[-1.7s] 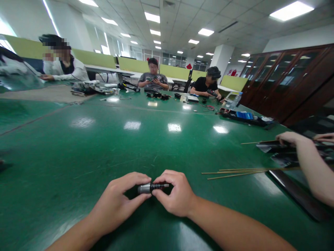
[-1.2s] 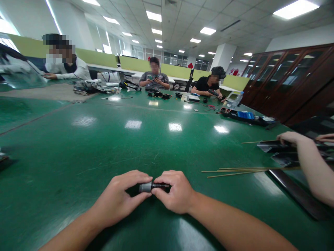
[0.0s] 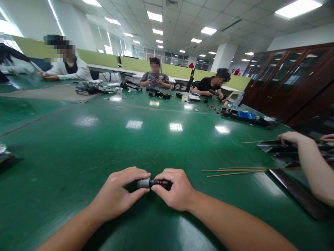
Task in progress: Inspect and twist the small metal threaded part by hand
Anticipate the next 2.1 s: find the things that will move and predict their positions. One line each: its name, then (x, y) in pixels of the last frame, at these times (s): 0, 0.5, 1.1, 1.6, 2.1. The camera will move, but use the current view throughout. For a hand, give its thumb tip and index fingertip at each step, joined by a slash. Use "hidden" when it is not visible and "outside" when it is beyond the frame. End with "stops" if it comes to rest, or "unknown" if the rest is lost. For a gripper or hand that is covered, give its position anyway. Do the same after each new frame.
right hand: (154, 188)/(155, 185) (155, 186)/(155, 184) (156, 184)/(156, 184) (156, 182)/(156, 182) (158, 179)/(158, 180)

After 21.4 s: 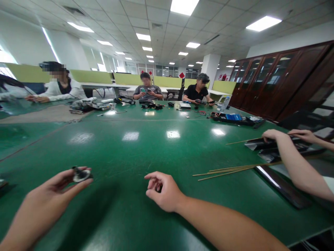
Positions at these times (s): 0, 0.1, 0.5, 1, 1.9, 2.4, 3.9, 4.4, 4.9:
right hand: (148, 193)/(145, 179) (152, 187)/(150, 173) (154, 188)/(154, 168) (151, 190)/(149, 180) (149, 190)/(147, 184) (148, 189)/(146, 185) (148, 189)/(148, 186) stops

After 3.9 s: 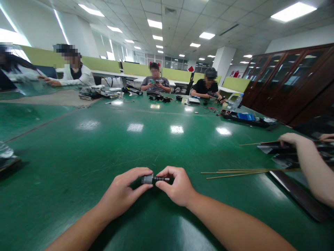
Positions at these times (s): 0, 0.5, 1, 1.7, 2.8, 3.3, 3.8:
small metal threaded part with silver barrel and black shaft: (154, 179) (153, 179) (153, 178) (152, 177) (151, 175) stops
left hand: (148, 186)/(150, 173) (147, 185)/(150, 172) (147, 184)/(149, 172) (146, 183)/(148, 170) (145, 182)/(146, 168) stops
right hand: (157, 183)/(157, 180) (158, 183)/(157, 180) (158, 182)/(158, 179) (159, 180)/(159, 178) (160, 177)/(160, 177) stops

